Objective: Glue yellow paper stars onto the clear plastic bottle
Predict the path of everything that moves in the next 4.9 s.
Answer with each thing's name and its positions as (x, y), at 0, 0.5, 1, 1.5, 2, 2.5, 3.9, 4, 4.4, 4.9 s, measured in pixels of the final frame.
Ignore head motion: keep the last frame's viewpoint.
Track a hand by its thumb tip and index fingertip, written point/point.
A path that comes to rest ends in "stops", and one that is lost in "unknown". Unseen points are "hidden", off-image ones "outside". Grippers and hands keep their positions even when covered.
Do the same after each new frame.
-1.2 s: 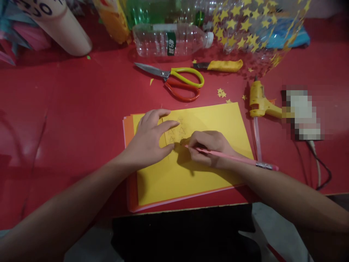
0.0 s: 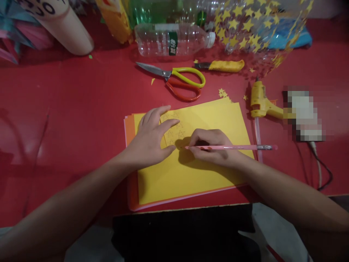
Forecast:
pink pencil: (230, 148) (230, 147) (231, 148) (239, 148) (239, 152) (225, 156) (235, 159) (234, 160) (230, 163) (231, 155)
left hand: (174, 144)/(178, 124) (173, 144)/(179, 124) (174, 143)/(182, 130) stops
right hand: (189, 148)/(194, 152) (191, 144)/(195, 145) (192, 144)/(196, 146) (196, 147)/(202, 150) (195, 148)/(200, 151) (187, 149)/(190, 153) (194, 149)/(198, 153) (194, 150)/(197, 155) (191, 152)/(196, 159) (190, 150)/(195, 154)

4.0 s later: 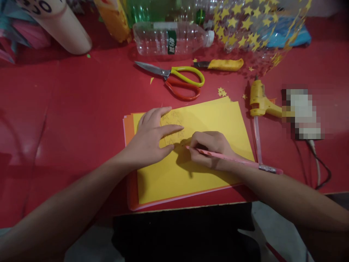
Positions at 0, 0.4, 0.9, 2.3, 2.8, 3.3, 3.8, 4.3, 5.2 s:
pink pencil: (233, 159) (230, 162) (230, 154) (232, 133) (229, 132) (228, 130) (228, 131) (236, 130) (226, 135)
yellow paper piece with drawn stars: (197, 127) (197, 127) (197, 127) (199, 145) stops
right hand: (193, 149)/(196, 154) (191, 151)/(195, 158) (190, 149)/(194, 154) (192, 134)/(198, 135) (192, 134)/(198, 136) (191, 130)/(198, 133) (192, 129)/(199, 131) (195, 132)/(203, 133) (190, 134)/(196, 136)

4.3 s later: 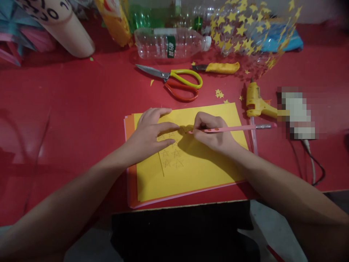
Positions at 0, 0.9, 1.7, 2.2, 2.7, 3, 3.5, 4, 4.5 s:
pink pencil: (232, 129) (223, 134) (227, 136) (231, 137) (225, 143) (225, 141) (231, 141) (227, 138) (229, 136)
right hand: (194, 132)/(201, 133) (188, 134)/(195, 135) (191, 132)/(199, 134) (194, 132)/(201, 134) (188, 138)/(196, 142) (187, 136)/(196, 140) (193, 141)/(194, 142) (193, 141)/(196, 143) (192, 135)/(196, 136)

